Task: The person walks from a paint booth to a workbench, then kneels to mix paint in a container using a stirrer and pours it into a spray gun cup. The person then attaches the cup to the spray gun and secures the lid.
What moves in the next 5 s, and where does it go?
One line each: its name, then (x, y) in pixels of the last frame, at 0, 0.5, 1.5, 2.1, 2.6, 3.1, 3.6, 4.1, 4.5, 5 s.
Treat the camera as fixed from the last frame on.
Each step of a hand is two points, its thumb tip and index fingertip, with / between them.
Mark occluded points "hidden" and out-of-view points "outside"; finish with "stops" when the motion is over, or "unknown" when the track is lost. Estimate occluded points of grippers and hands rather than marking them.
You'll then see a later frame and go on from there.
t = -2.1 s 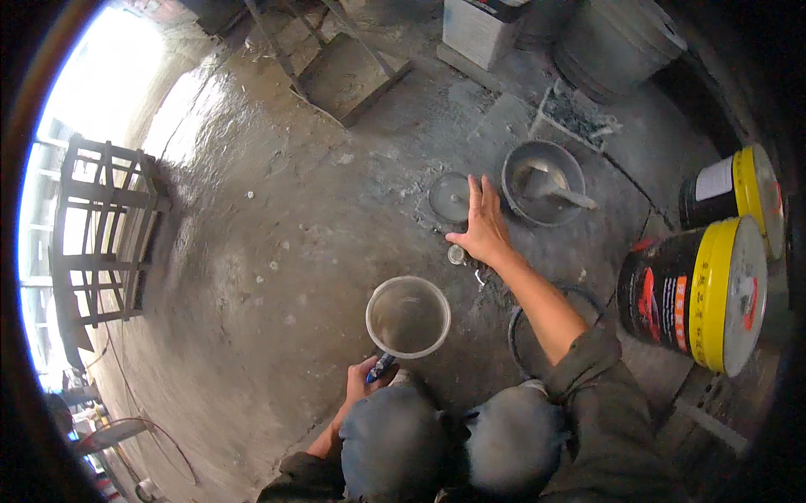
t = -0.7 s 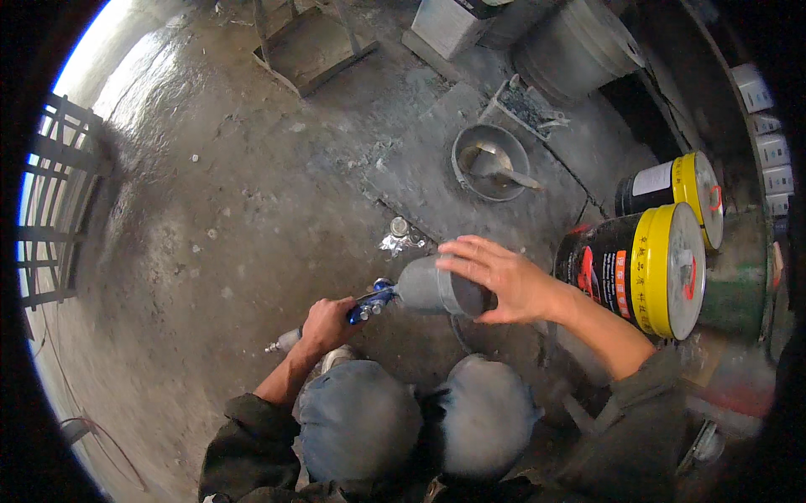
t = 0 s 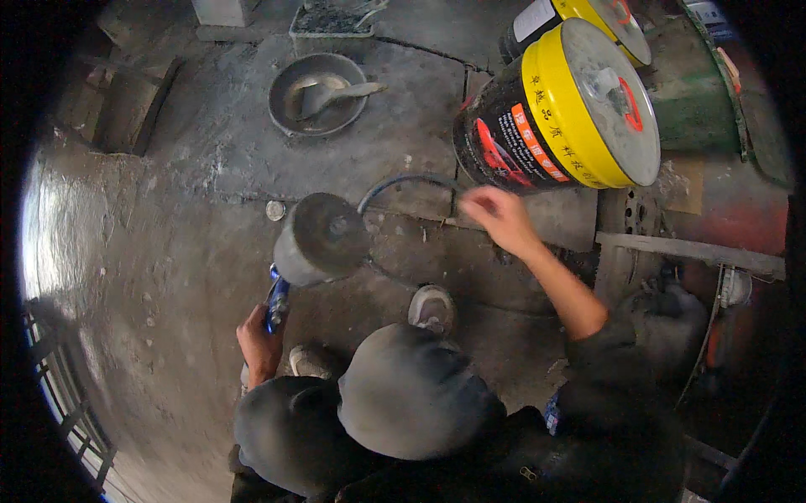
blue spray gun with translucent cup: (280, 287) (209, 265) (211, 92) (267, 7) outside (467, 34) hidden hidden hidden outside
round gray cup lid: (331, 234) (190, 151) outside hidden hidden outside hidden hidden hidden hidden
gray air hose with metal coupler: (390, 181) (380, 184) (299, 282) (269, 274) (229, 262) (225, 276) (223, 259) (223, 243) (248, 239) (321, 214)
left hand: (279, 316)/(269, 316) (226, 293)/(220, 308) (230, 166)/(221, 175) (276, 114)/(230, 89) (346, 108)/(299, 73) (343, 101)/(320, 104) (353, 100)/(340, 120) (405, 125)/(392, 148) (491, 210)/(457, 223) (532, 231)/(504, 230)
right hand: (462, 216)/(462, 204) (516, 260)/(520, 243) (271, 72)/(265, 29) (290, 61)/(288, 50) outside (452, 51)/(464, 54) outside unknown

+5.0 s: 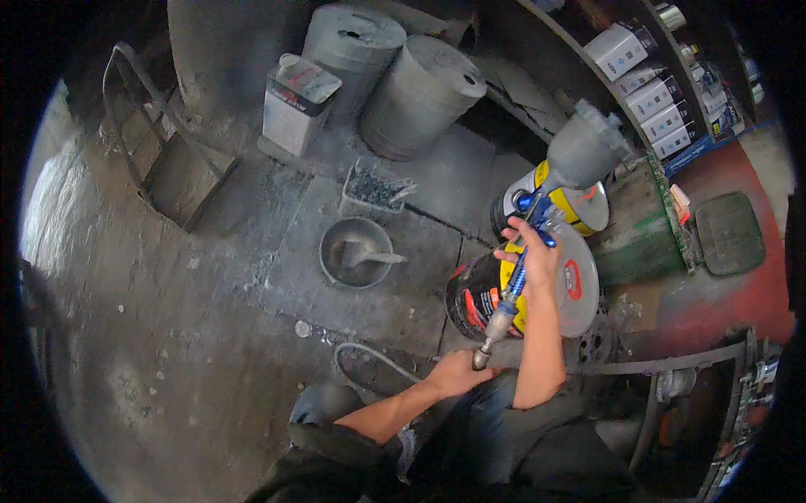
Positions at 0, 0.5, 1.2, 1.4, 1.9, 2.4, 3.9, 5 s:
blue spray gun with translucent cup: (536, 210) (499, 197) (491, 189) (494, 190) (490, 193) (490, 191) (485, 196) (480, 198)
round gray cup lid: (604, 128) (492, 98) (459, 93) (456, 95) (451, 96) (454, 91) (457, 99) (463, 97)
gray air hose with metal coupler: (365, 350) (429, 347) (436, 342) (439, 343) (434, 342) (434, 344) (390, 340) (381, 343)
left hand: (497, 372)/(478, 371) (473, 257)/(458, 255) (488, 205)/(465, 218) (491, 195)/(467, 209) (486, 207)/(466, 202) (490, 216)/(470, 213) (473, 345)/(466, 332) (473, 350)/(465, 337)
right hand: (523, 223)/(519, 214) (481, 227)/(517, 196) (464, 224)/(509, 192) (462, 234)/(507, 193) (454, 236)/(504, 195) (458, 225)/(501, 193) (471, 224)/(507, 189) (468, 219)/(499, 189)

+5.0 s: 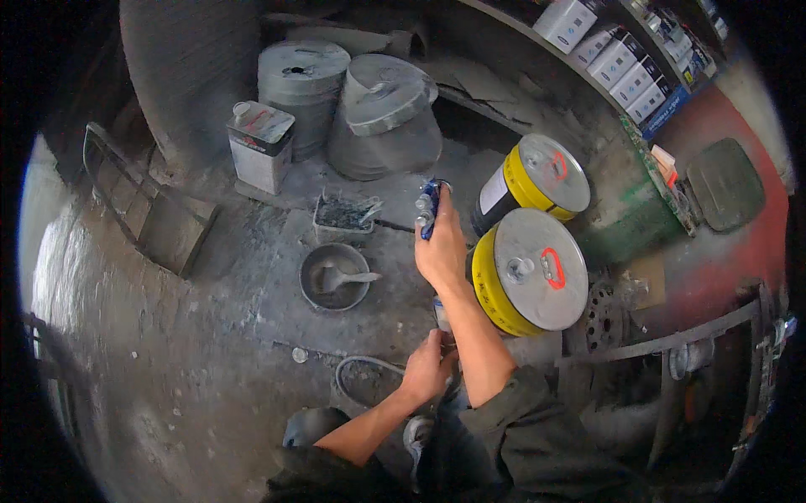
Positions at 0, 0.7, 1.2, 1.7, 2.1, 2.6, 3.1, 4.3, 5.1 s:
blue spray gun with translucent cup: (428, 201) (516, 175) (526, 175) (510, 195) (469, 252) (466, 311) (463, 330) (411, 341) (433, 360)
round gray cup lid: (389, 106) hidden hidden hidden hidden (557, 220) (558, 244) (437, 268) (444, 279)
gray air hose with metal coupler: (360, 358) (347, 370) (320, 401) (292, 422) (287, 443) (287, 440) (311, 389) (317, 381) (317, 381)
left hand: (455, 354)/(445, 342) (453, 366)/(451, 346) (419, 381)/(405, 356) (317, 398)/(308, 380) (204, 451)/(204, 454) (204, 427)/(191, 415) (373, 396)/(383, 386) (272, 405)/(272, 397) (314, 303)/(305, 302)
right hand: (420, 224)/(446, 188) (510, 190)/(502, 201) (527, 190)/(534, 210) (518, 182)/(509, 166) (459, 278)/(472, 302) (463, 339)/(465, 343) (457, 358)/(467, 375) (407, 364)/(415, 369) (430, 379)/(437, 382)

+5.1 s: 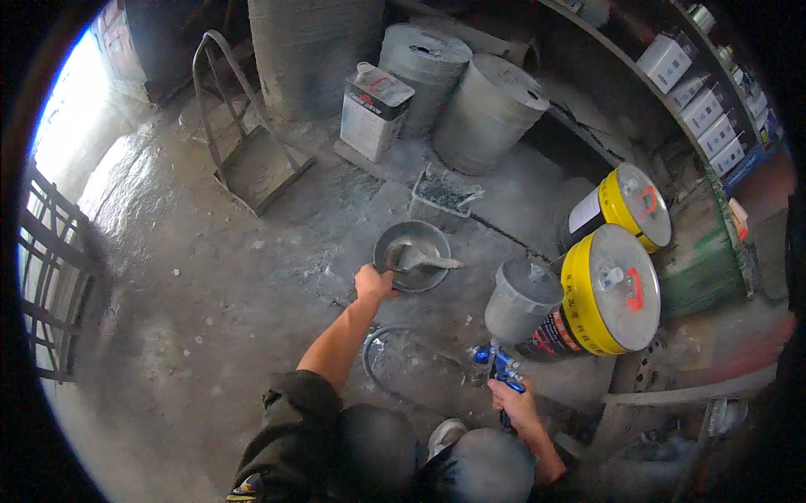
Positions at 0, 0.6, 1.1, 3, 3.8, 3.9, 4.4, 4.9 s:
blue spray gun with translucent cup: (499, 361) (491, 338) (478, 353) (456, 373) (495, 329) (495, 323) (505, 301) (507, 280)
round gray cup lid: (531, 280) (516, 265) (489, 276) (385, 284) (388, 269) (394, 273) stops
round gray basin: (412, 257) (397, 272) stops
left hand: (390, 276)/(379, 274) (351, 280)/(349, 282) (376, 272)/(377, 269) (384, 266)/(389, 269) (368, 272)/(373, 258) (373, 273)/(380, 260) (381, 272)/(386, 262) (382, 275)/(386, 263)
right hand: (489, 380)/(495, 385) (482, 359)/(487, 357) (473, 372)/(487, 361) (452, 384)/(463, 354) (486, 362)/(500, 326) (489, 357)/(500, 321) (505, 339)/(509, 302) (511, 331)/(510, 292)

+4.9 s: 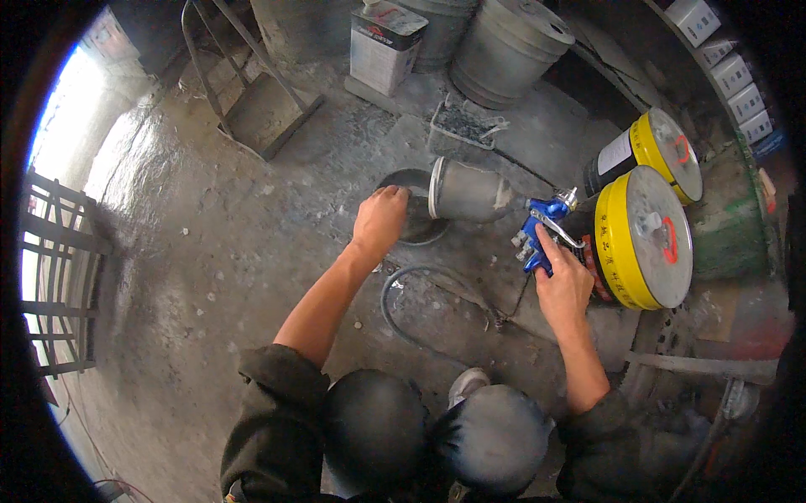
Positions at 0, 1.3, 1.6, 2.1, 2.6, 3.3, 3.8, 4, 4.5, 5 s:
blue spray gun with translucent cup: (538, 216) (511, 235) stops
round gray cup lid: (413, 207) (385, 205) (385, 210) (400, 204) (403, 206) (407, 203) (407, 201) (404, 212) (412, 213) (411, 201)
left hand: (400, 210)/(404, 196) (378, 201)/(366, 186) (381, 201)/(366, 189) (388, 213)/(389, 184) (390, 215)/(390, 187) (393, 208)/(397, 182) (395, 204)/(394, 179) (389, 207)/(392, 186) (395, 211)/(403, 181) (398, 203)/(403, 175)
right hand: (541, 273)/(542, 229) (449, 206)/(457, 202) (437, 203)/(441, 203) (435, 223)/(436, 220) (451, 209)/(452, 208) (440, 218)/(440, 216) (440, 219)/(438, 219) (432, 229)/(436, 219) (435, 224)/(437, 217) (438, 226)/(439, 218)

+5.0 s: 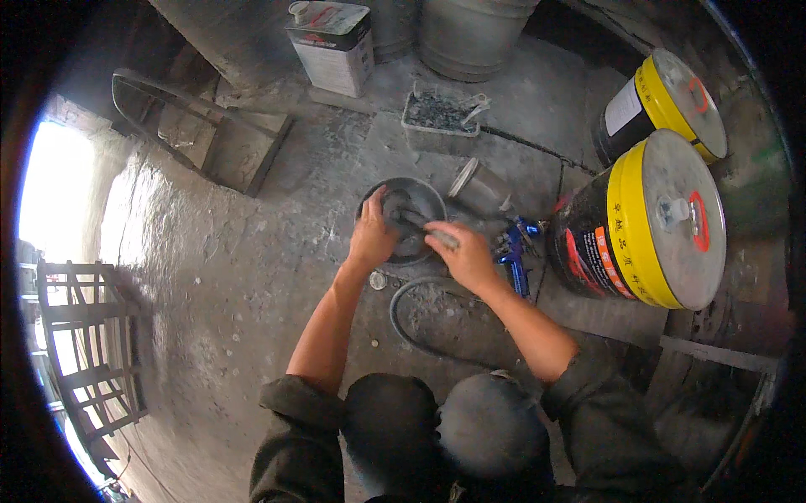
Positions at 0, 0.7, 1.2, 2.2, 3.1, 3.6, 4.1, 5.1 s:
paint-covered brush: (426, 226) (422, 231) (431, 231) (429, 215) (423, 237) (423, 231) (421, 221) (445, 213)
left hand: (387, 218)/(384, 188) (378, 226)/(377, 192) (378, 234)/(383, 197) (375, 236)/(384, 202) (383, 225)/(378, 197) (380, 230)/(374, 201) (372, 235)/(377, 201) (373, 228)/(366, 209)
right hand: (430, 239)/(431, 229) (427, 241)/(427, 231) (432, 228)/(429, 227) (430, 209)/(426, 212) (426, 239)/(424, 232) (422, 231)/(420, 225) (424, 231)/(422, 222) (443, 213)/(447, 212)

